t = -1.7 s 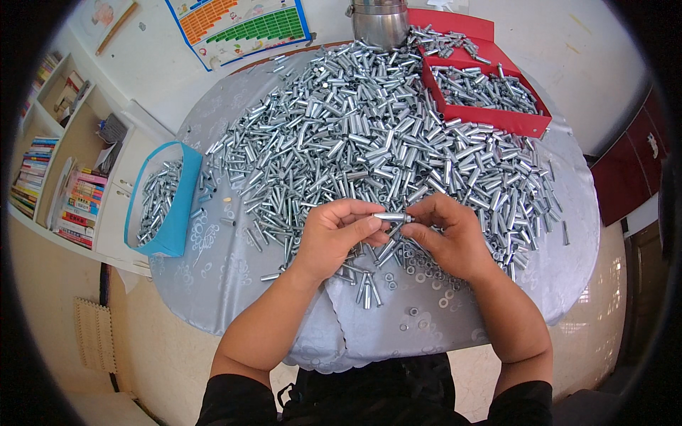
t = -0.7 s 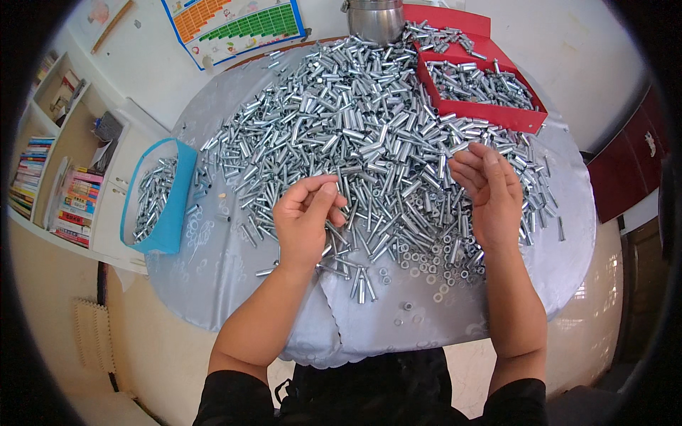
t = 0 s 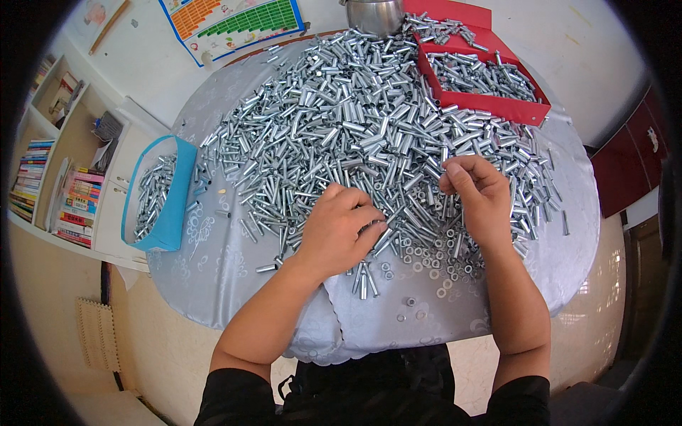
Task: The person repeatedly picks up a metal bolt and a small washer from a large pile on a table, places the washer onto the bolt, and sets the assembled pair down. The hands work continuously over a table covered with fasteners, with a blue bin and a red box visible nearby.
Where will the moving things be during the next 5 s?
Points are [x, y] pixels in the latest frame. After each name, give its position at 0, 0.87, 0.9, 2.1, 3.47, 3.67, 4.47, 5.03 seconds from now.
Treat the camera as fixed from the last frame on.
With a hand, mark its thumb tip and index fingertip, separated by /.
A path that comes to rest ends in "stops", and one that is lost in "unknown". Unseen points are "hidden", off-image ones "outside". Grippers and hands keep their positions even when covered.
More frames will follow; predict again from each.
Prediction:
silver threaded bolt: hidden [376, 200] [376, 199] [379, 202] [381, 197] [382, 198] [386, 202] [390, 208]
silver metal sleeve: hidden hidden hidden [401, 202] [384, 196] [385, 197] [389, 202] [393, 208]
left hand: [380, 230]/[378, 219] [362, 201]/[361, 195] [362, 201]/[362, 195] [368, 204]/[374, 189] [367, 201]/[373, 190] unknown
right hand: [452, 169]/[445, 169] [430, 235]/[434, 226] [429, 234]/[433, 224] [417, 211]/[418, 197] [441, 249]/[436, 244] [437, 246]/[432, 241] [422, 205]/[424, 200] [410, 217]/[410, 201]

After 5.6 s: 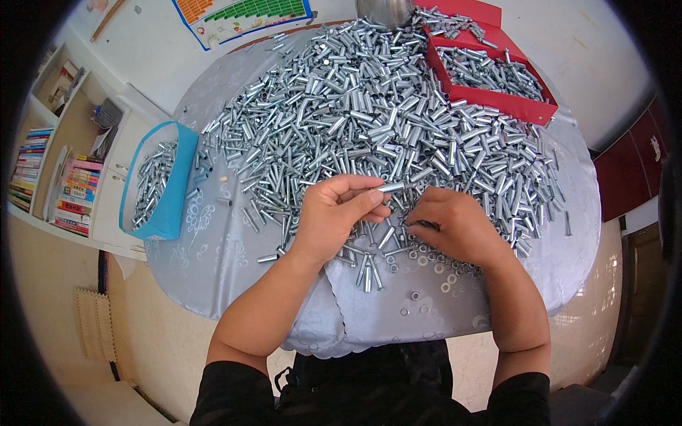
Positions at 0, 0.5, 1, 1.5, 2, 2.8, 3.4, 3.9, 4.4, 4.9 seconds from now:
silver threaded bolt: [389, 187] [392, 191] [394, 195] [389, 187] [387, 188] [392, 191] [394, 196] [393, 196] [395, 196] [396, 201]
silver metal sleeve: [392, 187] [394, 191] [396, 195] [391, 186] [389, 188] [394, 191] [397, 195] [396, 196] [397, 196] [399, 201]
small lock washer: hidden [422, 189] [414, 194] [406, 185] [404, 186] [409, 189] [412, 195] hidden hidden hidden
left hand: [374, 193]/[381, 182] [377, 197]/[382, 185] [380, 201]/[386, 189] [374, 193]/[380, 181] [374, 193]/[380, 182] [376, 196]/[382, 184] [381, 202]/[386, 190] [379, 201]/[385, 189] [380, 202]/[386, 189] [383, 210]/[387, 195]
right hand: [419, 231]/[418, 223] [428, 194]/[428, 191] [421, 202]/[421, 192] [416, 228]/[415, 214] [410, 233]/[411, 226] [418, 200]/[417, 183] [426, 201]/[428, 208] [421, 197]/[421, 196] [414, 207]/[419, 198] [416, 204]/[418, 210]

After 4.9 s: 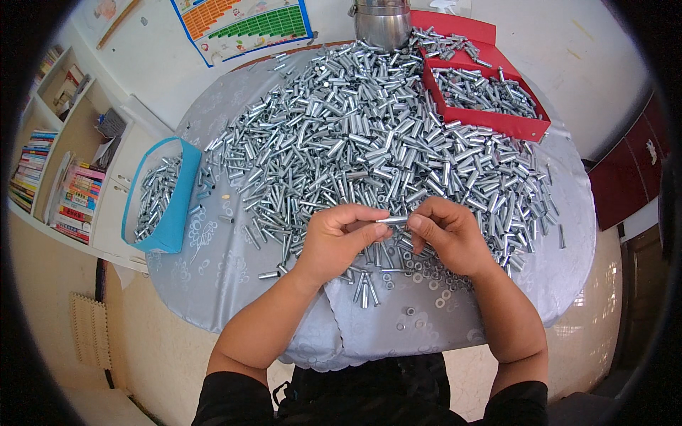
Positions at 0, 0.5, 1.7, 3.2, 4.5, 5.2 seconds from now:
silver threaded bolt: [392, 220] [416, 201] hidden hidden hidden hidden
silver metal sleeve: [394, 220] [416, 201] hidden hidden hidden hidden
silver threaded bolt: hidden hidden hidden [365, 196] [383, 210] [387, 216]
silver metal sleeve: hidden hidden hidden [415, 203] [408, 218] [400, 212]
left hand: [380, 229]/[383, 215] [338, 193]/[340, 177] [382, 235]/[377, 227] [345, 194]/[349, 184] [368, 208]/[373, 199] [383, 223]/[390, 209]
right hand: [411, 224]/[413, 229] [444, 200]/[431, 197] [435, 198]/[431, 201] [420, 204]/[419, 190] [408, 219]/[410, 209] [414, 217]/[413, 206]

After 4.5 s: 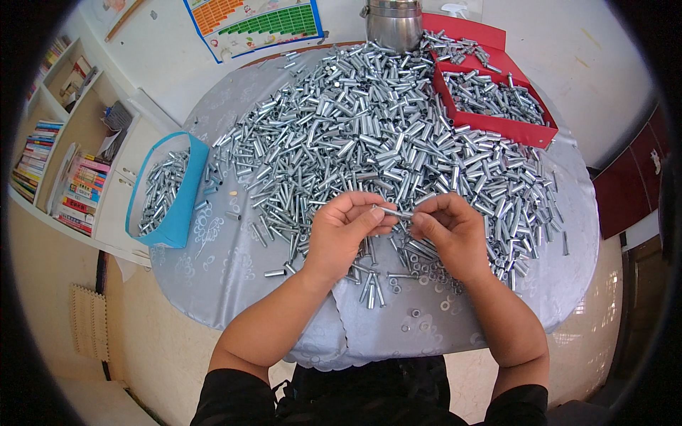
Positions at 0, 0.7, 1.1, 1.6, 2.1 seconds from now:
silver metal sleeve: [417, 220] [409, 214] [404, 220] [393, 209] [393, 208]
left hand: [377, 209]/[383, 200] [391, 225]/[399, 210] [389, 221]/[394, 214] [377, 210]/[382, 202] [378, 210]/[382, 202]
right hand: [417, 221]/[419, 212] [422, 220]/[422, 209] [419, 228]/[425, 225] [438, 276]/[438, 273] [433, 281]/[431, 275]

